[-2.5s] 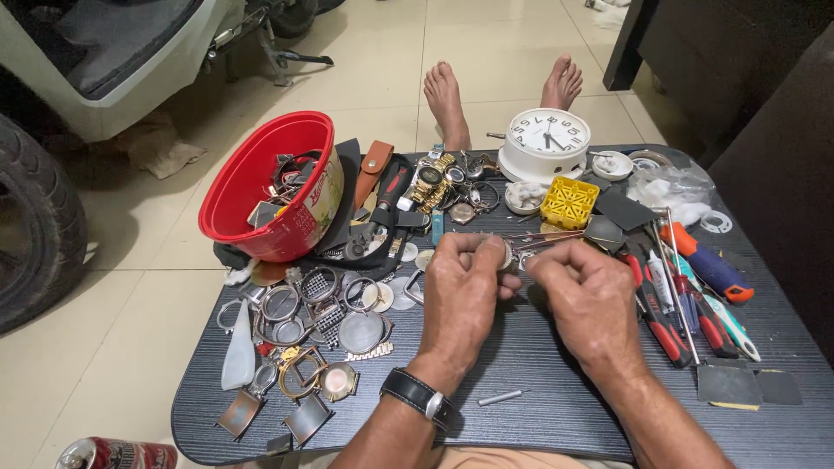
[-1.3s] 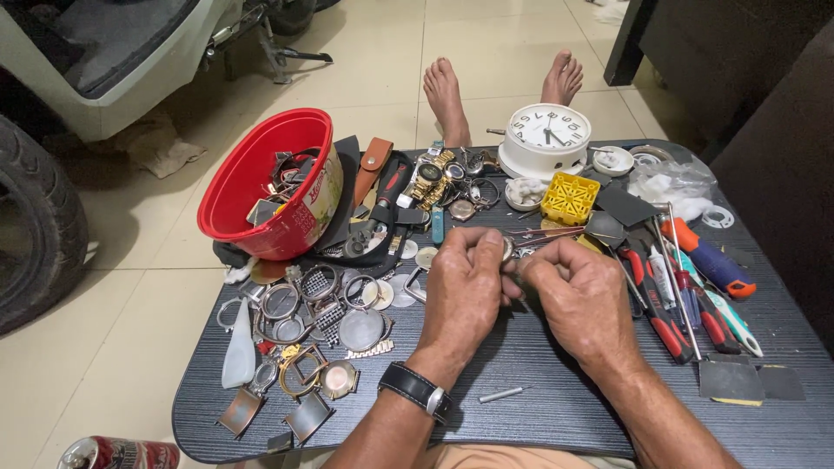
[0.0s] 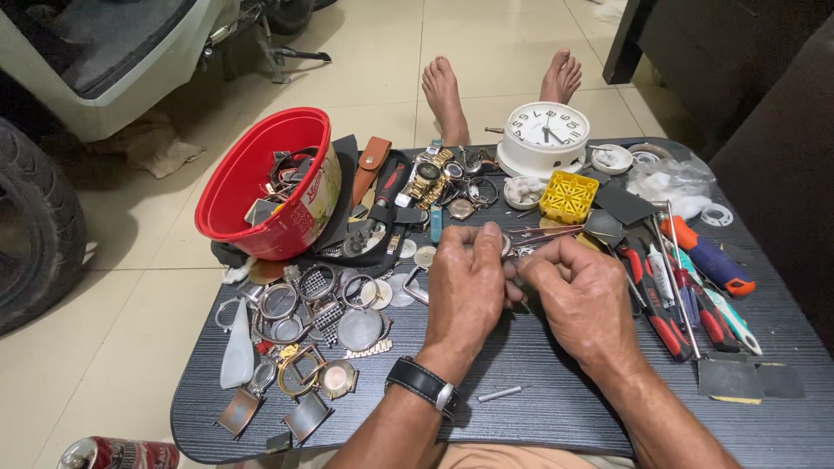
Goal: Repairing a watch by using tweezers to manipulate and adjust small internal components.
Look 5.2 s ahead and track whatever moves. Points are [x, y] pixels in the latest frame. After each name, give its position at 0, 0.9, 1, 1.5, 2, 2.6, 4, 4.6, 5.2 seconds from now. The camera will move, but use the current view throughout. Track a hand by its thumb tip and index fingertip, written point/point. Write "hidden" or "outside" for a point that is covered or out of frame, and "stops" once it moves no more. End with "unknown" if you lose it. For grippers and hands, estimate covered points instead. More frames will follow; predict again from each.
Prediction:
left hand: [487, 229]/[490, 241] [491, 234]/[504, 246] [494, 236]/[510, 248] [486, 235]/[509, 241] [493, 229]/[494, 240] [494, 229]/[492, 239] [496, 234]/[501, 244] [498, 229]/[496, 237] [502, 230]/[496, 238]

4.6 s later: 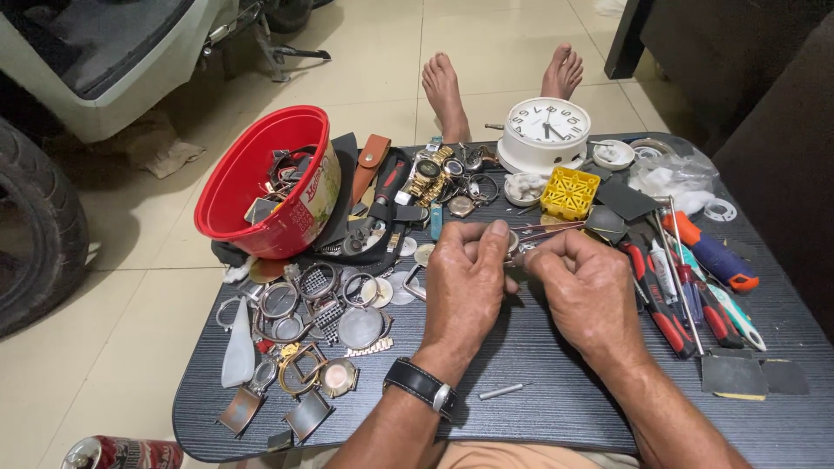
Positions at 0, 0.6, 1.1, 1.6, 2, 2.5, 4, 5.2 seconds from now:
round silver watch case: [507, 242] [511, 244] [504, 239] [496, 238] [512, 226] [504, 238] stops
left hand: [497, 227]/[496, 235] [501, 229]/[495, 236] [499, 223]/[486, 228] [503, 233]/[485, 221] [507, 225]/[500, 222] [495, 233]/[500, 231] stops

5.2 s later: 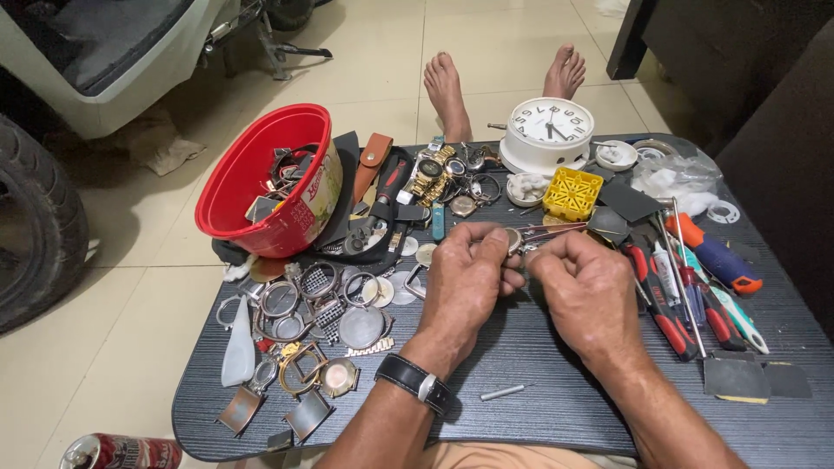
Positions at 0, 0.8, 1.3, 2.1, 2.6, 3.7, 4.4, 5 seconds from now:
left hand: [498, 235]/[502, 234] [499, 237]/[513, 235] [496, 234]/[498, 233] [497, 232]/[498, 236] [522, 241]/[523, 238] [510, 233]/[516, 252] [495, 240]/[489, 227] [503, 246]/[509, 240]
right hand: [538, 266]/[529, 266] [537, 264]/[530, 266] [541, 263]/[531, 261] [541, 264]/[531, 264] [544, 258]/[536, 261] [541, 264]/[534, 265] [541, 262]/[539, 246] [533, 269]/[527, 254]

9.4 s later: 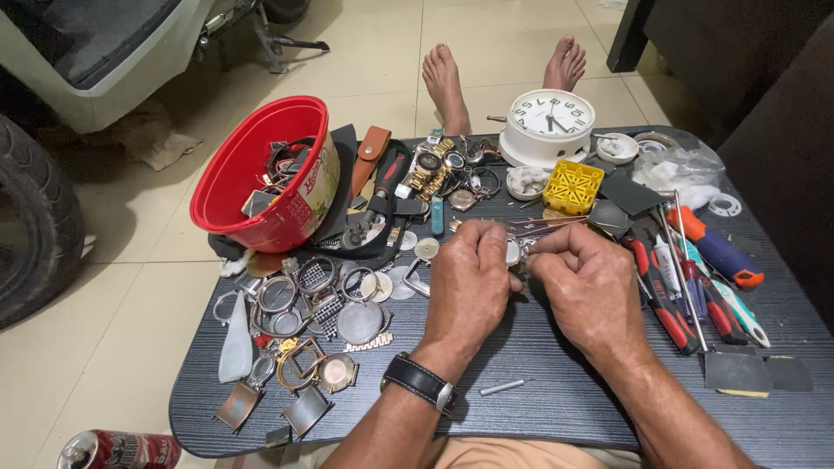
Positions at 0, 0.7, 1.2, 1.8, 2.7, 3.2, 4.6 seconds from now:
left hand: [498, 232]/[516, 236] [497, 229]/[510, 235] [493, 230]/[506, 233] [494, 228]/[508, 232] [512, 244]/[512, 233] [502, 238]/[506, 228] [504, 240]/[514, 230]

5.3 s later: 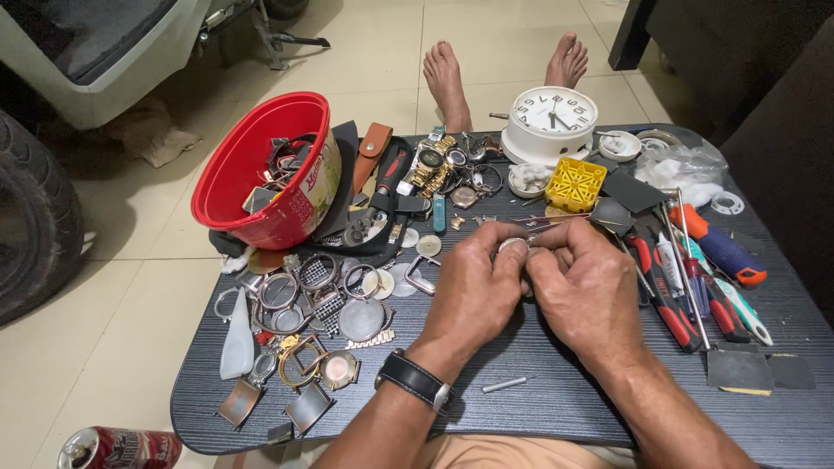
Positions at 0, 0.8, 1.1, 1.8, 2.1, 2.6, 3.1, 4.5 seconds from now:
round silver watch case: [513, 249] [511, 246] [507, 246] [497, 242] [495, 245] [489, 244] [491, 246] [501, 241]
left hand: [515, 249]/[526, 240] [512, 246]/[509, 230] [508, 246]/[512, 225] [507, 226]/[516, 225] [515, 245]/[507, 227] [509, 232]/[510, 226] stops
right hand: [537, 260]/[529, 250] [535, 258]/[528, 245] [540, 263]/[531, 248] [562, 266]/[554, 247] [553, 265]/[542, 249] [552, 269]/[543, 242] [552, 268]/[543, 244] [537, 261]/[537, 263]

